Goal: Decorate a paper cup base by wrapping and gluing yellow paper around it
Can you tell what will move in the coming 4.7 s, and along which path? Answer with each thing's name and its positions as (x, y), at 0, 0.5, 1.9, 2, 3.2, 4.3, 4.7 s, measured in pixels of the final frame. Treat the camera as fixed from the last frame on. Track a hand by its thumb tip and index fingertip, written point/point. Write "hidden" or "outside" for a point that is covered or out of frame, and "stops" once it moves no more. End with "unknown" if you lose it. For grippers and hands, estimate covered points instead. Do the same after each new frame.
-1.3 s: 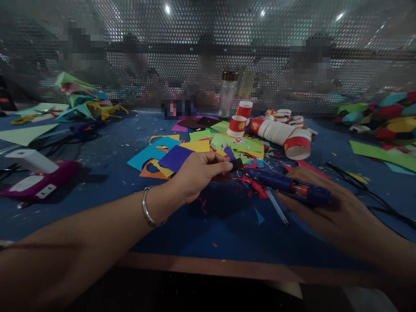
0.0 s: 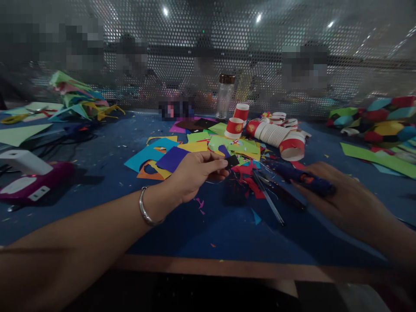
dark blue glue gun: (302, 179) (307, 169) (314, 177) stops
purple paper strip with black square: (230, 159) (230, 159) (222, 150) (222, 151) (222, 153) (230, 157) (234, 160)
left hand: (227, 163)/(225, 164) (227, 162)/(223, 164) (220, 154)/(216, 154) (220, 155)/(216, 155) (219, 155)/(216, 156) (229, 160)/(223, 162) (234, 163)/(225, 165)
right hand: (297, 182)/(297, 183) (307, 173)/(309, 176) (230, 192)/(227, 191) (230, 192)/(227, 191) (239, 183)/(234, 186) (233, 172)/(241, 161) (232, 171)/(242, 162)

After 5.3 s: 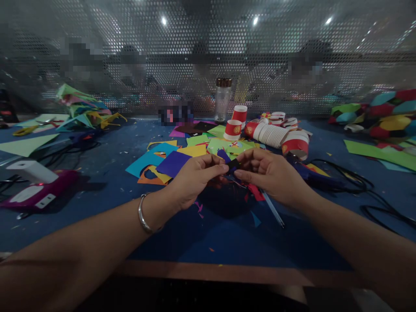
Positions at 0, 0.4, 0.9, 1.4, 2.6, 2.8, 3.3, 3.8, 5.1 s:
purple paper strip with black square: (232, 165) (233, 166) (232, 166) (232, 167) (233, 155) (238, 148) (237, 151) (235, 153) (229, 158)
white round paper cup base: hidden hidden hidden hidden hidden hidden (206, 159) (213, 165) (230, 165)
left hand: (232, 168)/(223, 169) (235, 169)/(224, 170) (235, 171)/(227, 173) (235, 175)/(227, 174) (195, 152)/(195, 147) (193, 156)/(192, 149) (196, 156)/(195, 150) (216, 178)/(214, 160) (230, 159)/(225, 153)
right hand: (231, 176)/(235, 164) (228, 178)/(236, 170) (231, 178)/(237, 173) (231, 179)/(237, 175) (244, 157)/(250, 156) (249, 152)/(253, 151) (246, 154)/(252, 152) (243, 154)/(249, 153) (235, 162)/(243, 160)

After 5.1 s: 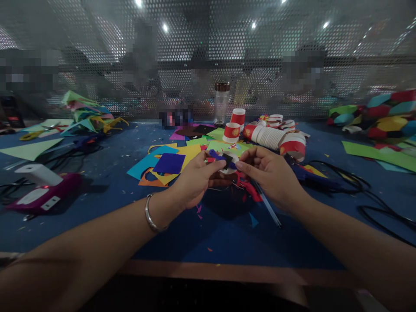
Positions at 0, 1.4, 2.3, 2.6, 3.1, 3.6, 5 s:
purple paper strip with black square: (227, 160) (224, 159) (223, 161) (223, 161) (223, 160) (223, 160) (228, 150)
white round paper cup base: (228, 166) (221, 166) (222, 162) (222, 162) (222, 161) (221, 163) (221, 157)
left hand: (228, 161)/(223, 155) (222, 159)/(222, 158) (222, 158)/(223, 156) (222, 158)/(222, 155) (222, 161)/(220, 155) (221, 160)/(218, 153) (223, 160)/(213, 149)
right hand: (232, 164)/(241, 162) (234, 174)/(233, 171) (236, 173)/(229, 174) (235, 173)/(229, 176) (236, 173)/(230, 174) (235, 172)/(231, 172) (239, 159)/(242, 162)

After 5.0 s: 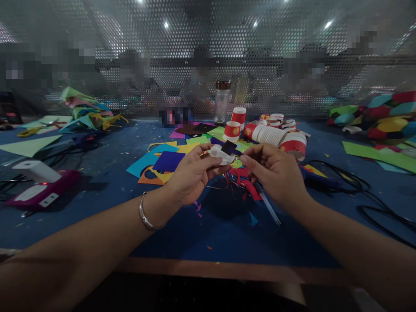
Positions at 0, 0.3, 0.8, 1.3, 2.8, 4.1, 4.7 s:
purple paper strip with black square: (228, 148) (226, 151) (225, 159) (225, 160) (228, 163) (222, 190) (223, 187)
white round paper cup base: (221, 155) (221, 158) (224, 163) (223, 163) (225, 167) (221, 192) (221, 192)
left hand: (223, 159)/(214, 147) (225, 158)/(215, 147) (228, 159)/(218, 149) (224, 157)/(217, 152) (230, 163)/(222, 159) (184, 142)/(184, 139) (190, 163)/(184, 152)
right hand: (239, 157)/(242, 160) (232, 162)/(241, 166) (226, 172)/(238, 174) (226, 177)/(235, 177) (225, 175)/(232, 157) (225, 188)/(225, 180) (250, 150)/(274, 170)

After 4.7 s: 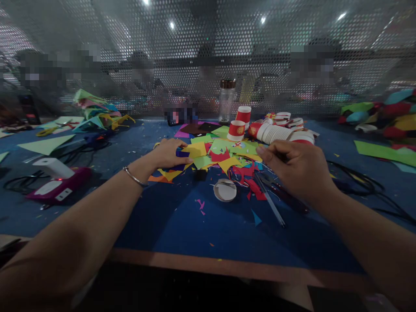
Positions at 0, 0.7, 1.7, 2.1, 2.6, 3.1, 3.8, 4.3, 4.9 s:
purple paper strip with black square: (226, 184) (226, 184) (226, 184) (226, 184) (226, 184) (226, 184) (226, 184) (226, 184) (220, 212)
white round paper cup base: (225, 191) (225, 191) (225, 191) (225, 191) (225, 191) (225, 191) (225, 191) (225, 191) (219, 214)
yellow paper square: (195, 151) (188, 125) (207, 134) (243, 183) (235, 200) (238, 196) (238, 188) (237, 179) (218, 155)
left hand: (194, 162)/(188, 152) (186, 124)/(182, 137) (197, 133)/(200, 133) (232, 190)/(232, 190) (233, 222)/(234, 191) (221, 208)/(228, 200) (219, 194)/(221, 198) (227, 175)/(221, 177) (216, 154)/(212, 146)
right hand: (254, 149)/(278, 170) (252, 152)/(273, 171) (227, 184)/(228, 172) (250, 161)/(248, 161) (248, 163)/(248, 164) (247, 164)/(248, 165) (247, 165)/(247, 166) (250, 161)/(249, 164) (227, 225)/(225, 217)

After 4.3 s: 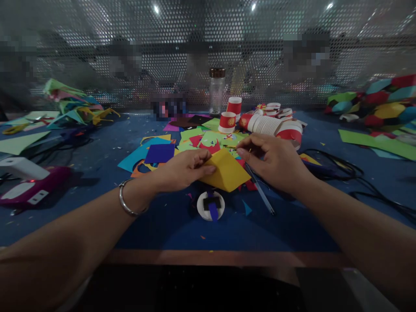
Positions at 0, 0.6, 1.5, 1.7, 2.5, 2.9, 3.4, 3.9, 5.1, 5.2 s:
purple paper strip with black square: (211, 205) (210, 205) hidden hidden hidden (222, 175) (224, 173) (223, 177) (212, 160) (213, 160)
white round paper cup base: (211, 206) (210, 206) (219, 184) (218, 183) (213, 167) (211, 160) (209, 156) (214, 164) (220, 172) (221, 172)
yellow paper square: (225, 170) (205, 145) (222, 162) (223, 167) (208, 161) (205, 160) (205, 161) (207, 164) (210, 163) (210, 163)
left hand: (217, 167)/(211, 170) (206, 146)/(202, 139) (212, 182)/(213, 176) (211, 188)/(223, 172) (218, 165)/(214, 162) (213, 158)/(212, 156) (209, 152)/(213, 149) (216, 164)/(214, 159) (226, 172)/(221, 156) (229, 171)/(222, 157)
right hand: (240, 152)/(239, 155) (217, 217)/(216, 209) (229, 187)/(227, 191) (229, 185)/(230, 189) (232, 162)/(231, 160) (224, 177)/(222, 167) (222, 184)/(220, 168) (225, 179)/(224, 168) (217, 186)/(218, 162) (220, 184)/(220, 162)

